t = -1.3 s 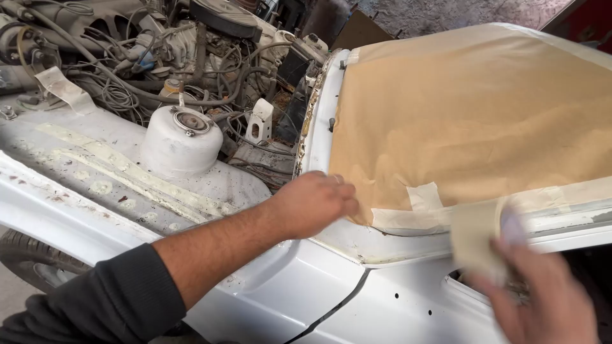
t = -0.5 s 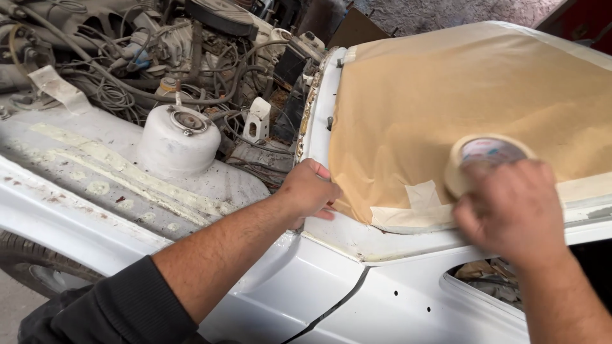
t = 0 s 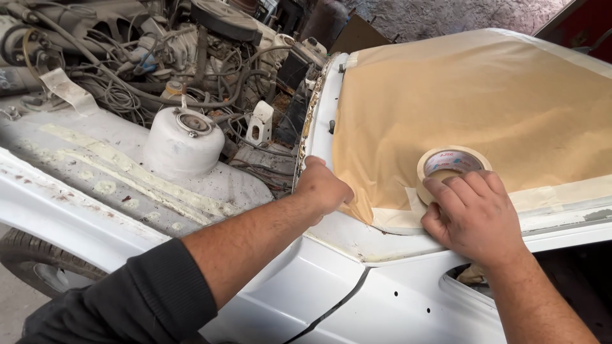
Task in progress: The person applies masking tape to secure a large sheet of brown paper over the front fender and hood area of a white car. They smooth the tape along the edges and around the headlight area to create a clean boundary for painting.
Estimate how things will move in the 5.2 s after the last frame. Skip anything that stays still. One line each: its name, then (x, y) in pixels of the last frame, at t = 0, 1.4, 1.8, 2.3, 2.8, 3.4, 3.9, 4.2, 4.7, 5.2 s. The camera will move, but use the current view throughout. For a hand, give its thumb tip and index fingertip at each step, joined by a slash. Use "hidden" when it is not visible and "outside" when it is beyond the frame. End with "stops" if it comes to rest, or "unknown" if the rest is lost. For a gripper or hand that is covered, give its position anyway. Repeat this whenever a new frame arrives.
left hand: (348, 197)/(321, 163) (356, 212)/(362, 210) (347, 225)/(345, 221) (341, 200)/(349, 200) (327, 203)/(336, 191) (346, 198)/(351, 197) (353, 198)/(356, 196) (345, 205)/(358, 199) (353, 224)/(348, 218) (359, 224)/(353, 216)

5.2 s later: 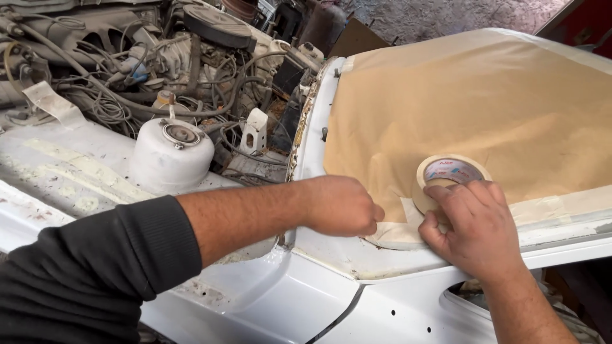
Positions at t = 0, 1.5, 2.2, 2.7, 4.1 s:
left hand: (357, 233)/(351, 224) (346, 244)/(348, 240) (348, 205)/(349, 206) (346, 218)/(343, 214) (324, 168)/(331, 167)

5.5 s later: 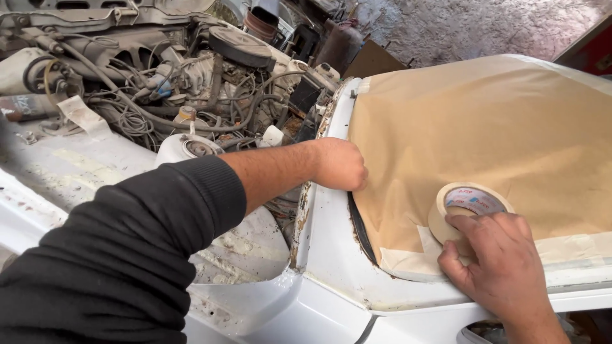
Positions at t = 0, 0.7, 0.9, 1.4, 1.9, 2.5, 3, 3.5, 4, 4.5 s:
roll of masking tape: (471, 212) (472, 210) (471, 212) (471, 212) (469, 216) (505, 229) (236, 141) (212, 156) stops
left hand: (344, 180)/(345, 178) (350, 203)/(351, 199) (349, 208)/(352, 203) (349, 210)/(361, 203) (386, 217)/(395, 184) (355, 269)/(370, 230) unknown
right hand: (450, 244)/(451, 221) (451, 241)/(452, 219) (452, 242)/(452, 222) (451, 242)/(450, 222) (448, 250)/(449, 226) (480, 266)/(483, 243) (226, 164)/(239, 140) (288, 197)/(284, 195) (356, 170)/(340, 166) (349, 170)/(336, 168)

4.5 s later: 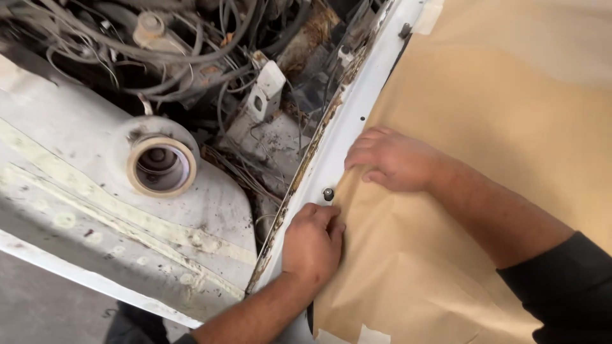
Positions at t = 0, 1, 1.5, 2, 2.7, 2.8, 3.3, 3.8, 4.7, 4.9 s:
left hand: (341, 228)/(336, 213) (342, 214)/(336, 222) (345, 211)/(338, 220) (343, 207)/(336, 217) (342, 208)/(334, 219) (342, 209)/(333, 220) (344, 246)/(344, 221) (365, 278)/(348, 224) (349, 272)/(345, 227) (341, 276)/(344, 233)
right hand: (370, 183)/(353, 172) (361, 186)/(363, 175) (383, 130)/(377, 121) (394, 94)/(391, 87) (409, 61)/(411, 56) (413, 56)/(412, 52) (403, 56)/(419, 34) (376, 112)/(408, 72) (375, 108)/(401, 80) (361, 178)/(382, 141)

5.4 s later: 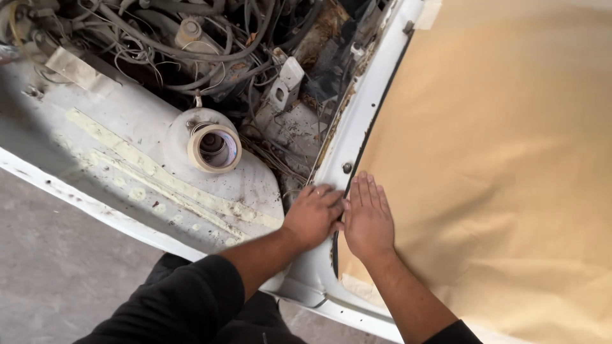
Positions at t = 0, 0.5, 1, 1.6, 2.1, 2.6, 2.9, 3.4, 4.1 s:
roll of masking tape: (214, 148) (214, 148) (215, 152) (203, 270) (207, 264) (212, 253) (217, 258) (218, 268) (248, 266)
left hand: (341, 230)/(345, 202) (203, 211)/(196, 192) (211, 190)/(210, 175) (195, 225)/(194, 219) (174, 210)/(175, 196) (162, 213)/(209, 183) (166, 238)/(206, 141) (177, 231)/(216, 137) (145, 166)/(197, 148)
right hand: (347, 203)/(357, 177) (341, 212)/(348, 187) (252, 321)/(265, 296) (162, 314)/(200, 254) (183, 295)/(240, 226) (217, 291)/(268, 224) (208, 300)/(265, 232) (208, 308)/(260, 246) (230, 316)/(281, 255)

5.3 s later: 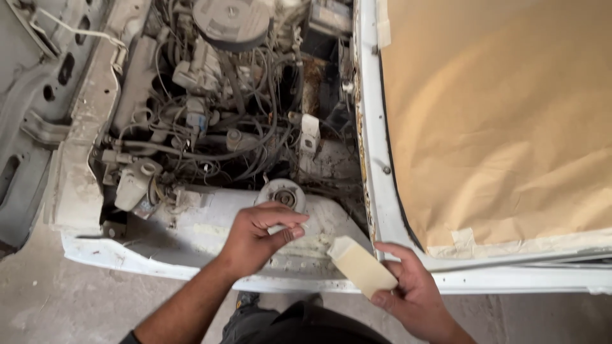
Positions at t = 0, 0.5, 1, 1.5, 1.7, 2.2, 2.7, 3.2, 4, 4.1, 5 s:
roll of masking tape: (363, 268) (353, 267) (339, 273) (347, 278) (351, 277) (348, 267) (346, 271) (329, 285) (347, 254) (346, 254) (304, 198)
strip of masking tape: hidden hidden hidden hidden hidden hidden hidden hidden (307, 261) (299, 261) (87, 308)
left hand: (299, 233)/(306, 220) (192, 320)/(176, 304) (241, 289)/(213, 299) (251, 278)/(235, 256) (197, 326)/(211, 292) (227, 310)/(202, 285) (226, 325)/(199, 328) (312, 272)/(309, 262) (284, 258)/(287, 255) (269, 262)/(273, 257) (117, 311)/(79, 313)
right hand: (372, 298)/(376, 248) (361, 298)/(364, 247) (348, 299)/(348, 247) (356, 303)/(356, 254) (358, 302)/(360, 253) (357, 298)/(358, 252) (355, 298)/(354, 251) (337, 309)/(332, 262) (335, 276)/(339, 226) (332, 272)/(332, 229) (296, 220)/(284, 207)

